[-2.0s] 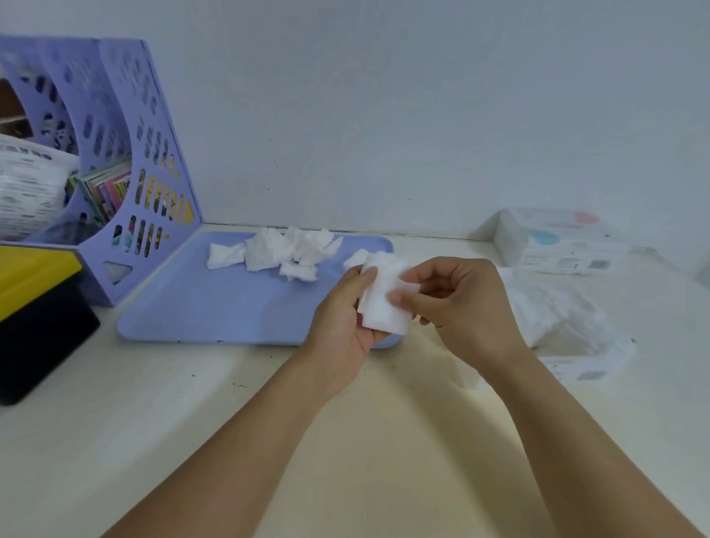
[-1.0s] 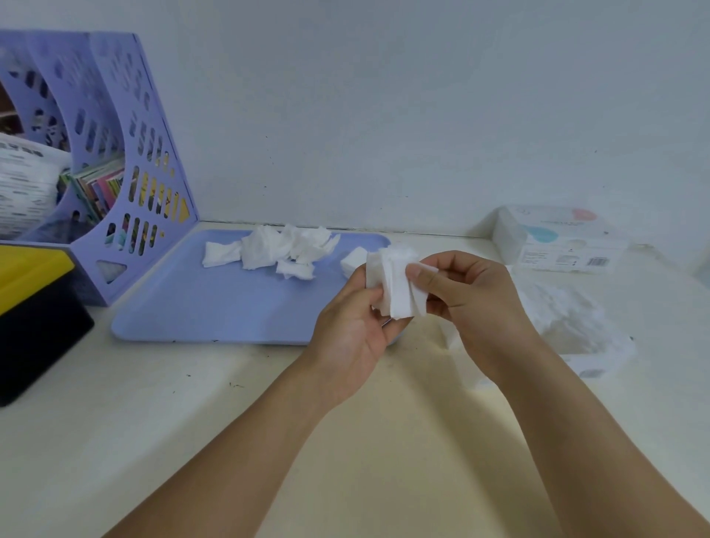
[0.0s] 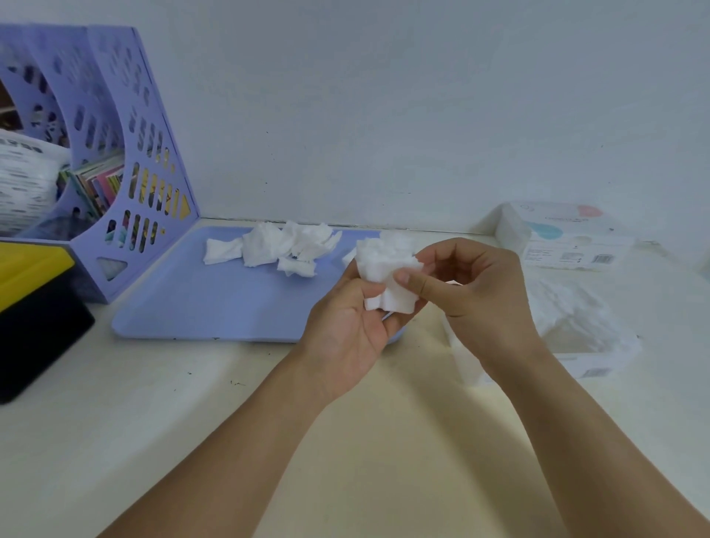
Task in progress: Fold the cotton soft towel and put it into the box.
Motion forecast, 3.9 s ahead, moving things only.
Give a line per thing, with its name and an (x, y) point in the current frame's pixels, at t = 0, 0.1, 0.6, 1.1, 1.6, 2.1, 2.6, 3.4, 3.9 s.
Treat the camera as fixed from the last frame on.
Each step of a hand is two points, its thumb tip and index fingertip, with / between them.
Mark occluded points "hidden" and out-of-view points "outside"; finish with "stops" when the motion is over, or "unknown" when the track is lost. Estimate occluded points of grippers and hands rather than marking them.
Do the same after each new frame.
stack of white cotton pads: (389, 273) (392, 274) (393, 273) (398, 279) (403, 284) (397, 287) (399, 296) stops
left hand: (386, 291)/(403, 251) (388, 283)/(404, 248) (370, 262)/(395, 257) (381, 268)/(402, 258) (373, 266)/(396, 255) (371, 270)/(392, 268) (378, 277)/(394, 268) (383, 271)/(401, 270) (376, 277)/(399, 274)
right hand: (400, 277)/(417, 269) (405, 270)/(423, 268) (410, 267)/(417, 268) (413, 272)/(422, 255) (404, 289)/(406, 261) (408, 294)/(401, 279) (402, 306)/(395, 286) (399, 305)/(395, 274) (404, 300)/(395, 275)

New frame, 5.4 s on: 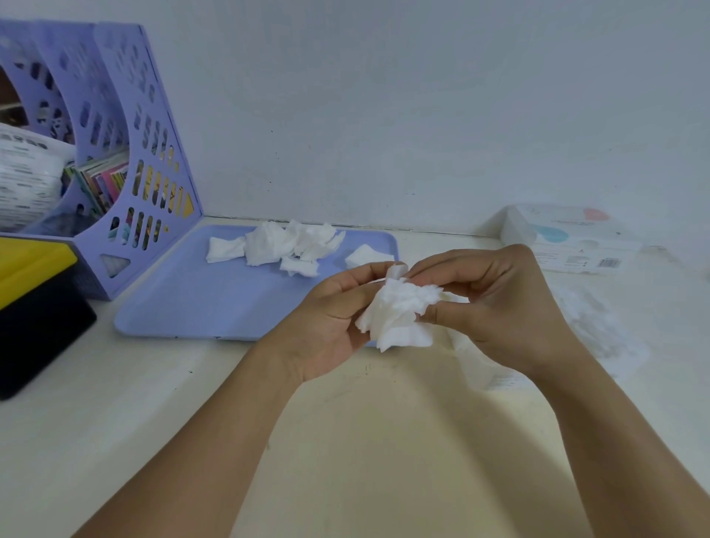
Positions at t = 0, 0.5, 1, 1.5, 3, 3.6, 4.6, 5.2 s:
stack of white cotton pads: (402, 312) (405, 313) (407, 309) (410, 312) (413, 313) (414, 312) stops
left hand: (387, 290)/(408, 273) (396, 275)/(407, 282) (388, 287)/(391, 266) (390, 287)/(411, 270) (393, 288)/(404, 303) (376, 286)/(378, 312) (380, 294)/(385, 319) (378, 286)/(389, 312)
right hand: (415, 310)/(412, 288) (415, 311)/(413, 292) (421, 311)/(416, 290) (416, 308)/(409, 287) (425, 306)/(402, 293) (435, 307)/(421, 301) (442, 309)/(418, 300) (437, 308)/(426, 289)

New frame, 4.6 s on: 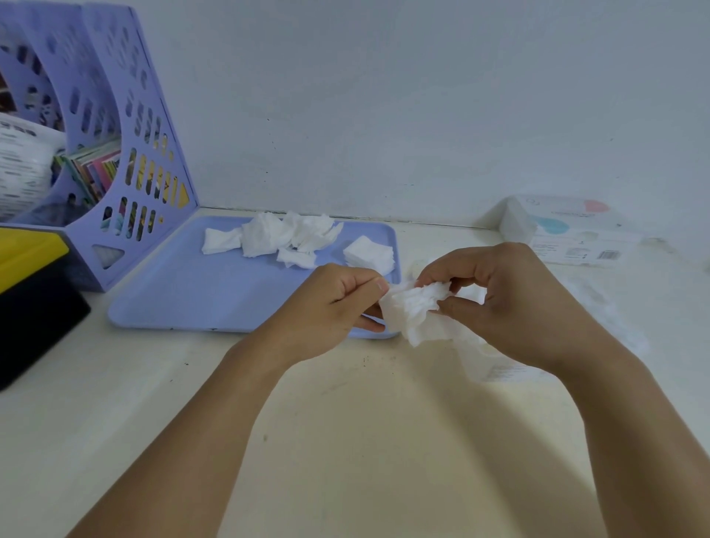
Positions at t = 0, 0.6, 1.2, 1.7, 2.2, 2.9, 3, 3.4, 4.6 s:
stack of white cotton pads: (418, 310) (418, 306) (417, 311) (422, 298) (420, 286) (425, 265) (429, 269) (426, 287) (425, 302)
left hand: (378, 285)/(383, 310) (376, 278)/(387, 303) (376, 283)/(380, 306) (399, 299)/(410, 294) (385, 302)/(403, 278) (383, 295)/(396, 271) (383, 296)/(396, 274) (394, 285)/(415, 276) (395, 286)/(413, 281)
right hand: (442, 300)/(417, 291) (437, 299)/(426, 280) (428, 302)/(418, 291) (434, 290)/(424, 282) (445, 269)/(435, 256) (465, 252)/(464, 236) (467, 259)/(465, 243) (442, 273)/(433, 269) (436, 278)/(423, 276)

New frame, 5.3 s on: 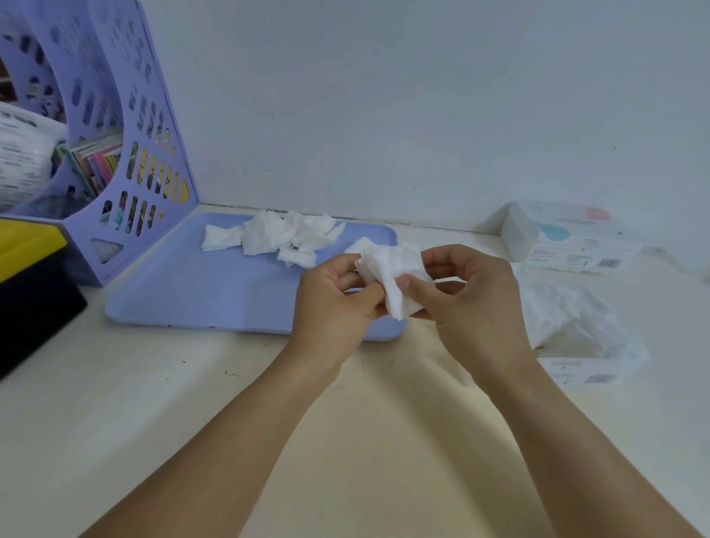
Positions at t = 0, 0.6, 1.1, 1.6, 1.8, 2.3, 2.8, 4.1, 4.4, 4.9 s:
stack of white cotton pads: (393, 277) (383, 270) (395, 263) (405, 266) (433, 252) (591, 289) hidden hidden hidden hidden
small stack of white cotton pads: (358, 247) (358, 247) (358, 247) (358, 247) (358, 247) (358, 247) (358, 247) (367, 261) (370, 258) (310, 266)
left hand: (386, 287)/(391, 264) (378, 281)/(383, 266) (388, 279)/(396, 259) (400, 253)/(415, 250) (443, 254)/(466, 242) (559, 340)/(545, 279) (475, 330)/(515, 304) (276, 267)/(274, 258) (307, 281)/(305, 264) (308, 251)/(328, 245)
right hand: (407, 277)/(415, 264) (402, 277)/(406, 262) (410, 266)/(410, 262) (400, 283)/(409, 233) (451, 214)/(464, 181) (585, 277)/(597, 292) (573, 330)/(580, 318) (363, 250)/(380, 254) (365, 277)/(381, 265) (322, 224)/(328, 211)

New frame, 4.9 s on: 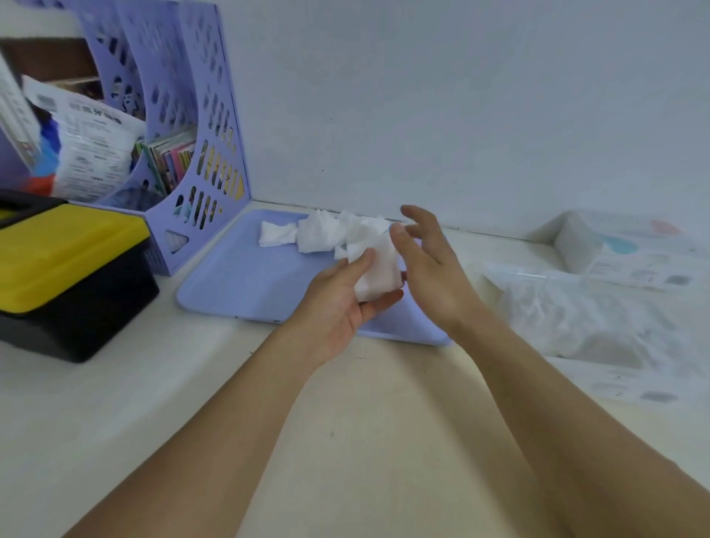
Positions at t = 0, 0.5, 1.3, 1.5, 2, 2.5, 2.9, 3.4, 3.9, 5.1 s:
small stack of white cotton pads: (375, 267) (357, 263) (301, 244) (363, 257) (408, 281) (415, 275) (415, 276) (398, 271) stops
single white cotton pad: hidden hidden (350, 265) (417, 261) (426, 276) (430, 269) (429, 272) (410, 269) stops
left hand: (374, 252)/(390, 247) (367, 258)/(374, 238) (308, 248)/(299, 235) (375, 264)/(378, 245) (415, 292)/(424, 266) (406, 273)/(419, 253) (404, 265)/(421, 256) (404, 263)/(408, 249) (414, 267)/(417, 253) (414, 268)/(419, 254)
right hand: (392, 226)/(393, 213) (373, 209)/(372, 247) (363, 270)/(370, 262) (426, 267)/(405, 253) (435, 280)/(424, 275) (437, 273)/(447, 276) (435, 279)/(445, 279) (426, 284)/(438, 264) (425, 285)/(443, 275) (433, 283)/(436, 270)

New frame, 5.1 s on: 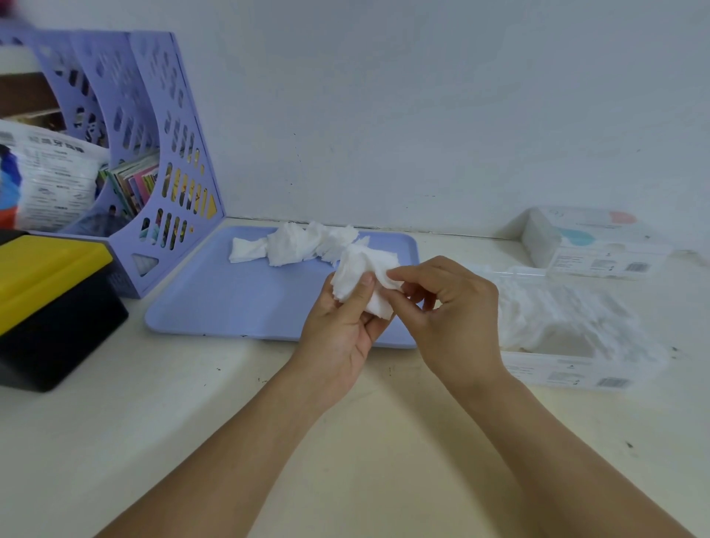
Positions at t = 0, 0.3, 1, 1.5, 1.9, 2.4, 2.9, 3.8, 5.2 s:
small stack of white cotton pads: (365, 281) (367, 282) (374, 289) (380, 286) (384, 298) (455, 285) (554, 335) hidden hidden
single white cotton pad: (366, 275) (368, 277) (375, 286) (381, 284) (386, 296) (456, 284) (556, 334) hidden hidden
pile of crumpled white cotton pads: (300, 244) (300, 244) (300, 244) (300, 244) (300, 244) (300, 244) (300, 244) (300, 244) (379, 295)
left hand: (370, 275)/(377, 261) (372, 276)/(375, 263) (352, 279)/(376, 277) (381, 284)/(387, 274) (387, 278)/(403, 272) (472, 293)/(436, 230) (553, 355)/(536, 318) (493, 318)/(492, 300) (363, 282)/(346, 254)
right hand: (390, 288)/(391, 275) (390, 285)/(389, 281) (389, 283)/(393, 287) (393, 284)/(401, 288) (372, 271)/(398, 236) (444, 277)/(440, 245) (539, 328)/(569, 331) (469, 273)/(519, 335) (408, 306)/(403, 278)

